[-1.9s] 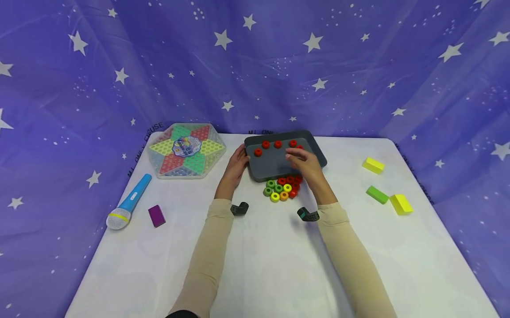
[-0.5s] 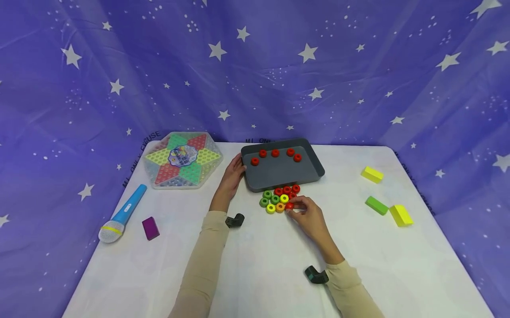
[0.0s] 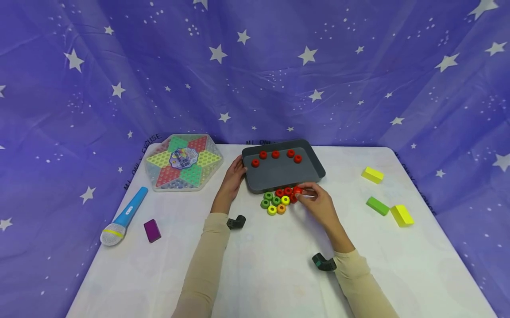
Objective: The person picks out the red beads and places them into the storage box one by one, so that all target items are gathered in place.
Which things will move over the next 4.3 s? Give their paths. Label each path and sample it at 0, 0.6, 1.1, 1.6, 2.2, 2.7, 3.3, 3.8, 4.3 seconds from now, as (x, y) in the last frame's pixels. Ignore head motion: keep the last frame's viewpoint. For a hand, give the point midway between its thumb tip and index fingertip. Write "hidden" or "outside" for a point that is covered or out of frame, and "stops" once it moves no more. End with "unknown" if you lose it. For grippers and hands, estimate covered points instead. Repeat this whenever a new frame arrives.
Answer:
red ring bead: (297, 192) (295, 164) (286, 158) stops
right hand: (299, 193) (296, 162) (289, 155) (285, 158) (284, 159) (290, 150) (308, 162) (305, 189) (297, 198)

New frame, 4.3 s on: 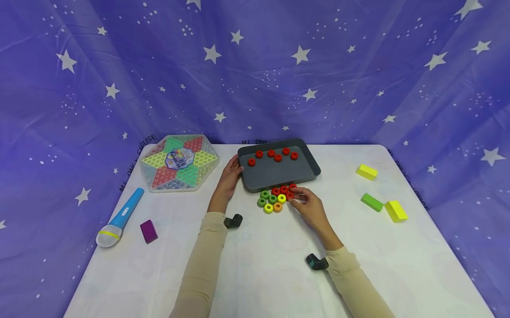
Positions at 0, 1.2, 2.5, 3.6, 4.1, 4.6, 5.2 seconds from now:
red ring bead: (290, 196) (293, 192) (289, 161) stops
right hand: (293, 196) (294, 194) (291, 161) (291, 159) (297, 154) (303, 175) (299, 188)

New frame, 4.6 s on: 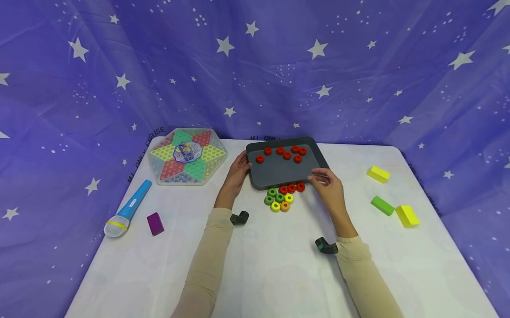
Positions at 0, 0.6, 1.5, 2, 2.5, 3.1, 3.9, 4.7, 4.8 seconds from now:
red ring bead: (300, 187) (300, 187) (300, 189) (300, 189) (303, 184) (291, 166) (277, 155) stops
right hand: (314, 174) (308, 188) (304, 190) (301, 190) (304, 186) (291, 166) (278, 156) stops

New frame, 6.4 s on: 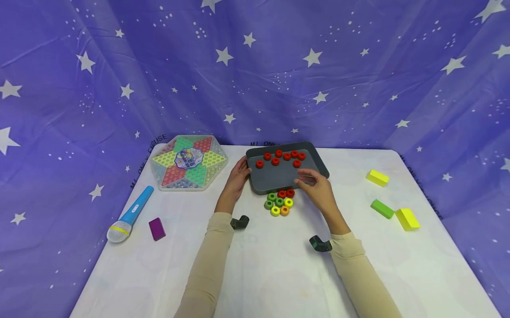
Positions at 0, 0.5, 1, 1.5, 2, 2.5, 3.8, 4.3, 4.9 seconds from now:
red ring bead: (290, 193) (290, 193) (290, 192) (289, 195) (289, 196) (293, 194) (284, 162) stops
right hand: (299, 177) (298, 195) (293, 196) (290, 197) (290, 199) (293, 197) (283, 163) stops

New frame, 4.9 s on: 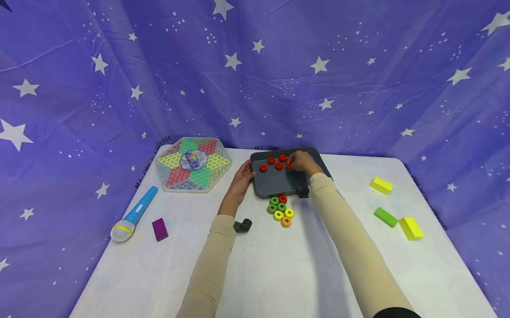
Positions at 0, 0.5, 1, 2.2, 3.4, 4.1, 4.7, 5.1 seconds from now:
red ring bead: (283, 199) (283, 199) (283, 199) (283, 199) (281, 198) (280, 177) (273, 168) (273, 167)
right hand: (291, 170) (291, 168) (290, 158) (291, 201) (281, 201) (279, 179) (273, 170) (274, 167)

